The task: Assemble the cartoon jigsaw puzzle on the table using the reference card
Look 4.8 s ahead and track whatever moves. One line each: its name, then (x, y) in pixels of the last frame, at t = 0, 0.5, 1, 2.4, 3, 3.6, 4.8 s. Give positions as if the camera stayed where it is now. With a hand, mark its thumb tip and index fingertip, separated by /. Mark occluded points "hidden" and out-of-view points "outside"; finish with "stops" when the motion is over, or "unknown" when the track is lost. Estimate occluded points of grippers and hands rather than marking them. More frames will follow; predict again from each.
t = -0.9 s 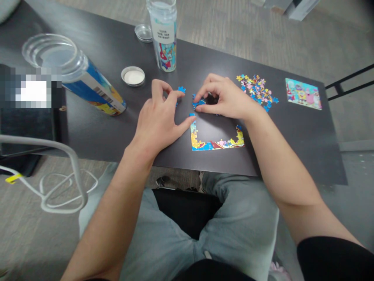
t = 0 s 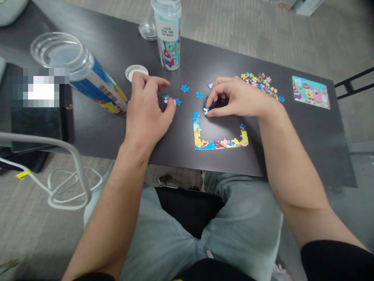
blue puzzle piece with white markings: (206, 111) (208, 102) stops
blue puzzle piece: hidden (232, 94) (229, 94) (212, 112) (199, 115) stops
left hand: (176, 97)/(170, 86) (165, 101)/(173, 97) (176, 105)/(179, 98) (191, 118)/(193, 111) (193, 118)/(194, 111) stops
right hand: (202, 119)/(206, 112) (214, 77)/(219, 78) (226, 96)/(236, 92) (210, 117)/(216, 109) (197, 121)/(202, 112) (198, 111)/(208, 105) (208, 120)/(214, 110)

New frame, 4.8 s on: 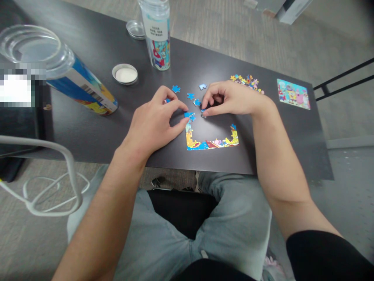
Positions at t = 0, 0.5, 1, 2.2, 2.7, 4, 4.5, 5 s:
blue puzzle piece: (213, 111) (213, 111) (213, 111) (213, 111) (213, 109) (197, 117) stops
right hand: (200, 121)/(205, 111) (193, 110)/(199, 101) (195, 116)/(199, 105) (195, 116)/(203, 106) (210, 119)/(218, 109) (192, 125)/(199, 113) (192, 124)/(199, 111) (204, 118)/(212, 107)

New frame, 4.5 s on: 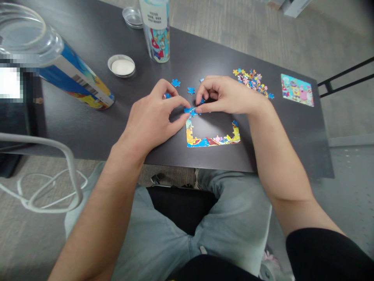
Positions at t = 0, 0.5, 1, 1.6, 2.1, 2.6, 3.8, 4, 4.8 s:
blue puzzle piece: (222, 106) (222, 106) (222, 106) (223, 107) (224, 105) (207, 109) (202, 111) stops
right hand: (192, 120)/(199, 106) (205, 114)/(213, 103) (204, 110)/(212, 101) (216, 112)/(226, 106) (219, 118)/(225, 105) (203, 117)/(210, 102) (197, 122)/(206, 109) (197, 119)/(207, 108) (195, 108)/(203, 99)

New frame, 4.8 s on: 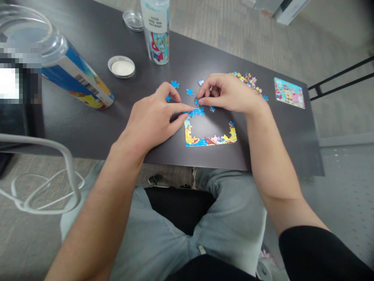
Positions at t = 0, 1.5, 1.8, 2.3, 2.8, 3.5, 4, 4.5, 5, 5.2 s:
blue puzzle piece with white markings: (198, 101) (205, 111) (199, 112) stops
left hand: (187, 115)/(192, 111) (187, 115)/(192, 110) (188, 115)/(193, 110) (189, 115)/(191, 110) (189, 115)/(192, 110) (186, 115)/(191, 110) (183, 116)/(191, 112) (177, 115)/(184, 107) (159, 103)/(161, 94) (160, 102)/(163, 96)
right hand: (193, 109)/(201, 101) (203, 121)/(209, 111) (205, 118)/(210, 108) (210, 121)/(216, 109) (207, 121)/(215, 110) (206, 119)/(214, 108) (199, 84)/(205, 83) (201, 87)/(199, 82) (205, 89)/(207, 87) (210, 92)/(212, 86)

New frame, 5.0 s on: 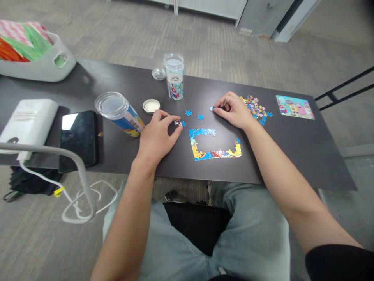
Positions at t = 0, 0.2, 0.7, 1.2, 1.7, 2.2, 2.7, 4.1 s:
blue puzzle piece with pale back: (212, 108) (213, 109) (214, 111) (223, 120) (225, 119) (224, 128) (225, 128) (234, 128)
blue puzzle piece: (200, 117) (200, 117) (200, 117) (200, 117) (206, 116) (227, 118) stops
left hand: (178, 127)/(179, 119) (179, 126)/(180, 121) (179, 122)/(179, 122) (188, 120)/(190, 113) (199, 118)/(201, 116) (218, 122)/(218, 120) (205, 116)/(205, 116) (214, 130)/(214, 119)
right hand: (214, 111)/(215, 110) (218, 113)/(220, 109) (214, 115)/(213, 112) (220, 121)/(223, 120) (229, 127)/(224, 120) (228, 128)/(222, 124) (229, 128)/(221, 126) (233, 132)/(233, 130)

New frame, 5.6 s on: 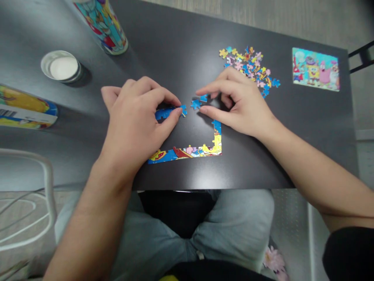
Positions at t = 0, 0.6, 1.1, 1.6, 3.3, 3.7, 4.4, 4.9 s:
blue puzzle piece with pale back: (196, 105) (193, 111) stops
blue puzzle piece: (203, 98) (203, 98) (203, 98) (204, 98) (214, 112) (212, 113) (217, 112) (219, 112)
blue puzzle piece: hidden hidden hidden hidden (128, 87) (120, 76) (206, 112) (209, 111)
left hand: (180, 106)/(177, 109) (182, 108)/(181, 110) (183, 113)/(184, 113) (139, 96)/(136, 81) (137, 83)/(127, 73) (142, 82)/(122, 70) (218, 116)/(204, 113) (194, 110)/(191, 104)
right hand: (198, 110)/(194, 97) (195, 114)/(193, 110) (198, 115)/(191, 111) (205, 102)/(199, 96) (213, 119)/(211, 113) (215, 118)/(209, 114) (208, 121)/(202, 100) (211, 117)/(201, 110)

